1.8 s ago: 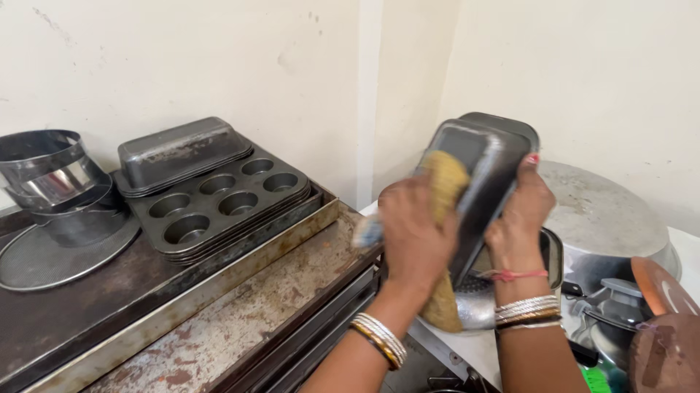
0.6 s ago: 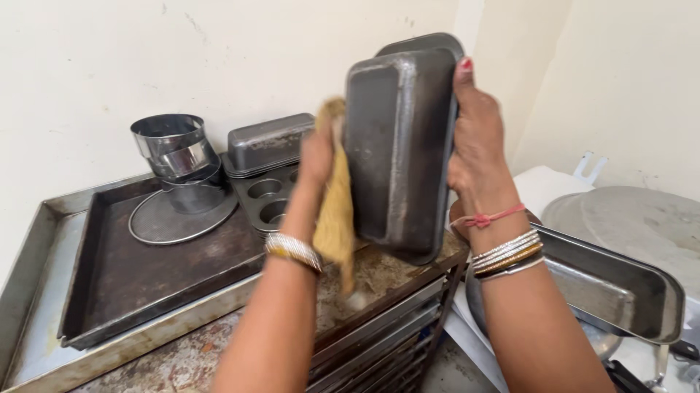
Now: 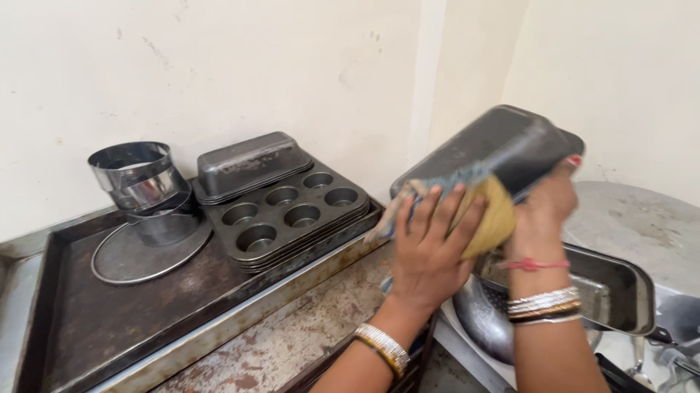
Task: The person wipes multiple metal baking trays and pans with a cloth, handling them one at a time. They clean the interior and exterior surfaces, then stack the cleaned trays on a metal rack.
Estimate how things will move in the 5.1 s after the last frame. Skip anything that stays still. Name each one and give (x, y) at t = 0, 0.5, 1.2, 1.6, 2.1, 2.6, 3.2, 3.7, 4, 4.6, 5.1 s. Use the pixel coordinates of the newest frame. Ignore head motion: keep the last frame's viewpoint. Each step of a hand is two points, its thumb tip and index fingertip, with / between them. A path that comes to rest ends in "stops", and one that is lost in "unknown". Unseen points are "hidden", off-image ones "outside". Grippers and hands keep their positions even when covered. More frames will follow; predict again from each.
yellow cloth: (481, 213) (404, 260) (484, 306) (474, 285) (461, 222) (373, 238) (261, 257) (256, 261) (251, 258) (272, 225) (294, 214)
dark metal loaf pan: (498, 158) (477, 221) (526, 197) (531, 196) (512, 161) (396, 168) (224, 116) (221, 125) (228, 139) (241, 136) (230, 151)
left hand: (477, 237)/(471, 193) (435, 189)/(425, 178) (505, 307)/(490, 254) (467, 255)/(490, 237) (455, 213)/(461, 208) (371, 233)/(379, 207) (250, 175)/(201, 140) (249, 185)/(204, 161) (243, 181)/(196, 167) (259, 156)/(243, 154) (303, 198)/(284, 184)
right hand: (578, 157)/(541, 147) (535, 177)/(506, 176) (550, 228)/(519, 195) (547, 211)/(508, 175) (561, 180)/(525, 148) (421, 176)/(440, 96) (279, 160)/(232, 85) (260, 162)/(211, 119) (254, 169)/(209, 138) (254, 169)/(232, 143) (338, 173)/(335, 163)

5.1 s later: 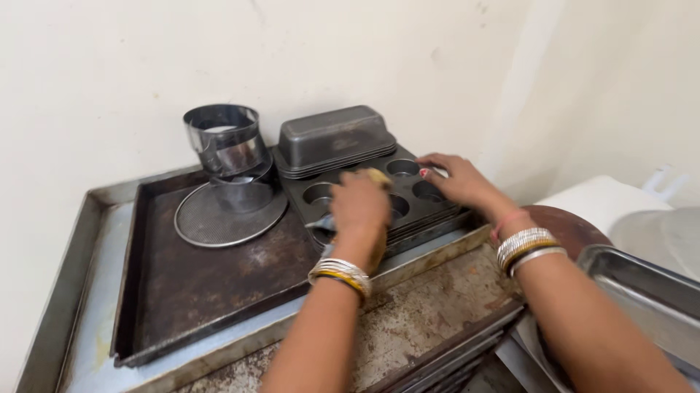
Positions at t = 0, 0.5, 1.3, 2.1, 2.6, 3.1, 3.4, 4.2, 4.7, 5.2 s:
yellow cloth: (370, 213) (439, 255) (535, 271) (680, 343) (633, 252) (595, 249) (531, 257) (624, 293) (516, 304) (620, 340)
dark metal loaf pan: (645, 300) (645, 300) (664, 304) (646, 298) (626, 356) (597, 350) (580, 326) (587, 257) (600, 289) (636, 253)
left hand: (383, 197)/(363, 179) (522, 255)/(520, 219) (623, 275)/(632, 239) (674, 371)/(687, 323) (628, 281)/(627, 238) (602, 284)/(597, 242) (558, 211)/(534, 189) (630, 330)/(639, 263) (539, 250)/(511, 218) (605, 369)/(612, 314)
right hand: (421, 174)/(417, 161) (536, 217)/(524, 218) (605, 330)/(607, 316) (691, 313)/(649, 316) (643, 321)/(614, 334) (611, 309)/(598, 322) (606, 309)/(586, 321) (639, 309)/(598, 287) (658, 288)/(619, 265) (669, 289)/(624, 264)

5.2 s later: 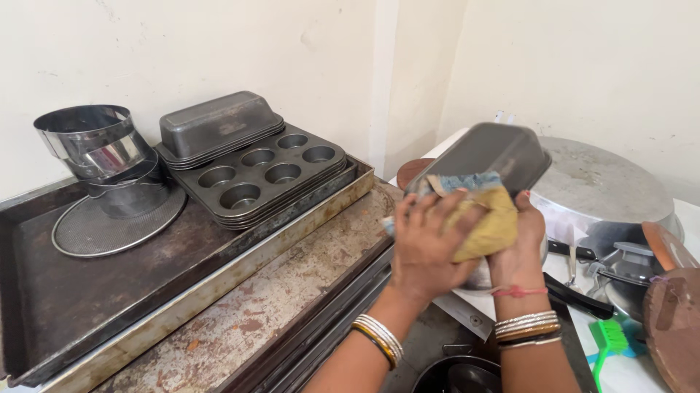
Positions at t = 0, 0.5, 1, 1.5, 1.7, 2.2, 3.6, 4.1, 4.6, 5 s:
yellow cloth: (481, 218) (403, 239) (437, 201) (455, 266) (469, 150) (453, 259) (231, 214) (222, 203) (224, 186) (227, 177)
dark metal loaf pan: (492, 169) (454, 200) (462, 200) (469, 199) (478, 199) (462, 168) (266, 99) (231, 110) (222, 127) (230, 119)
left hand: (478, 243)/(472, 200) (405, 182)/(405, 168) (429, 143)/(402, 125) (453, 245)/(467, 220) (449, 157)/(471, 126) (449, 246)/(461, 236) (229, 136)/(208, 142) (226, 142)/(183, 131) (225, 147)/(179, 127) (231, 128)/(216, 159)
right hand: (520, 193)/(491, 184) (491, 195)/(469, 192) (485, 213)/(460, 201) (509, 239)/(479, 233) (510, 220)/(482, 210) (496, 193)/(469, 181) (289, 131)/(251, 56) (256, 128)/(212, 85) (243, 143)/(194, 110) (230, 149)/(192, 113)

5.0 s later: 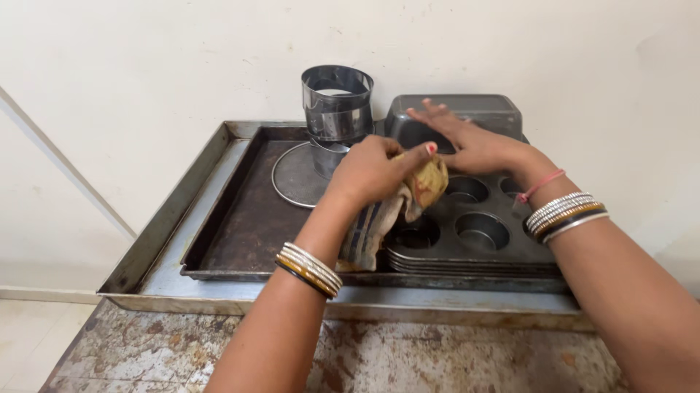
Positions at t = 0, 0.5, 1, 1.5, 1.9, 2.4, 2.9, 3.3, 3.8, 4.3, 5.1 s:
yellow cloth: (399, 202) (426, 297) (196, 295) (216, 354) (310, 339) (522, 358) (595, 386) outside outside outside outside
left hand: (432, 153)/(402, 173) (470, 314)/(445, 275) (236, 324)/(223, 290) (279, 342)/(260, 320) (291, 337)/(293, 327) outside/(549, 367) outside outside outside outside outside
right hand: (424, 165)/(408, 110) (417, 229)/(403, 204) (267, 324)/(274, 288) outside (292, 376)/(313, 329) (539, 389)/(555, 362) outside outside outside outside outside

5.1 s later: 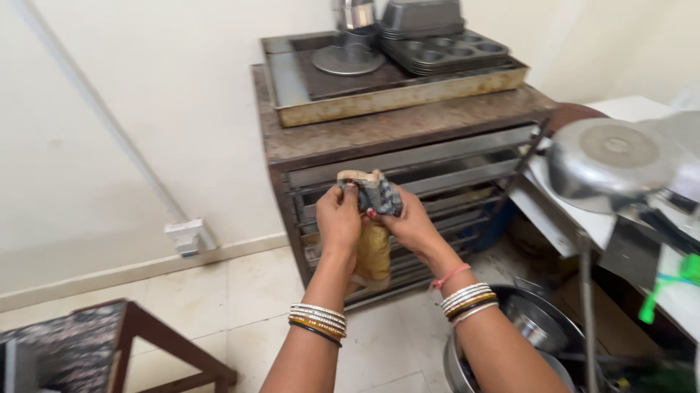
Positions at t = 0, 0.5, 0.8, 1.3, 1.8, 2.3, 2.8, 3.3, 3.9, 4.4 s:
yellow cloth: (370, 224) (489, 245) (502, 222) (525, 234) (537, 253) (560, 258) (523, 224) (420, 231) (426, 180) (340, 173)
flat dark metal sheet: (632, 253) (632, 253) (632, 253) (619, 255) (624, 267) (537, 221) (472, 209) (470, 208) (458, 220) (384, 95)
left hand: (352, 186)/(364, 196) (491, 232)/(482, 233) (500, 201)/(491, 200) (528, 210)/(517, 212) (545, 221)/(531, 227) (560, 266)/(556, 232) (517, 230)/(501, 196) (413, 172)/(428, 177) (429, 161)/(415, 130) (346, 132)/(337, 116)
right hand: (366, 214)/(373, 194) (547, 180)/(525, 212) (597, 246)/(579, 259) (597, 272)/(591, 274) (611, 280)/(604, 277) (550, 269)/(546, 260) (513, 256)/(506, 249) (504, 230)/(489, 221) (478, 161)/(439, 153) (393, 51)/(360, 68)

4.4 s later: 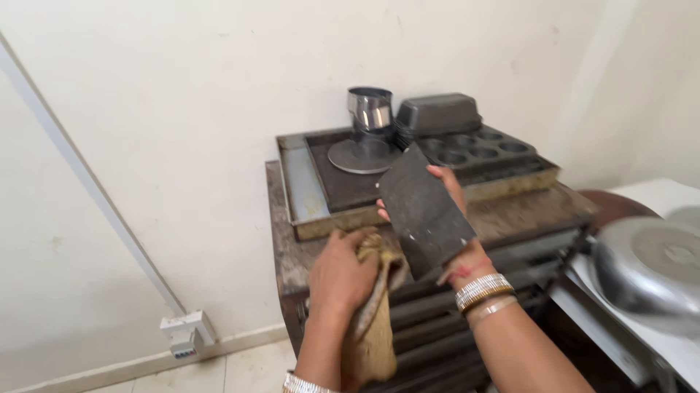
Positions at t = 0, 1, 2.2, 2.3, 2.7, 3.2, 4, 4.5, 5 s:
yellow cloth: (374, 300) (345, 208) (340, 200) (343, 195) (368, 281) outside outside outside outside
flat dark metal sheet: (424, 211) (329, 154) (314, 152) (314, 152) (314, 152) hidden hidden hidden hidden
stained dark metal sheet: hidden hidden hidden hidden hidden hidden (343, 378) outside outside
left hand: (380, 252)/(367, 228) (346, 167)/(328, 170) (322, 154)/(307, 147) (325, 153)/(313, 144) (357, 209)/(362, 206) (367, 367)/(365, 362) outside outside outside
right hand: (431, 162)/(391, 176) (319, 130)/(315, 147) (335, 137)/(329, 141) (338, 138)/(330, 145) (369, 171)/(352, 182) (388, 335)/(377, 344) (354, 380)/(350, 385) outside outside

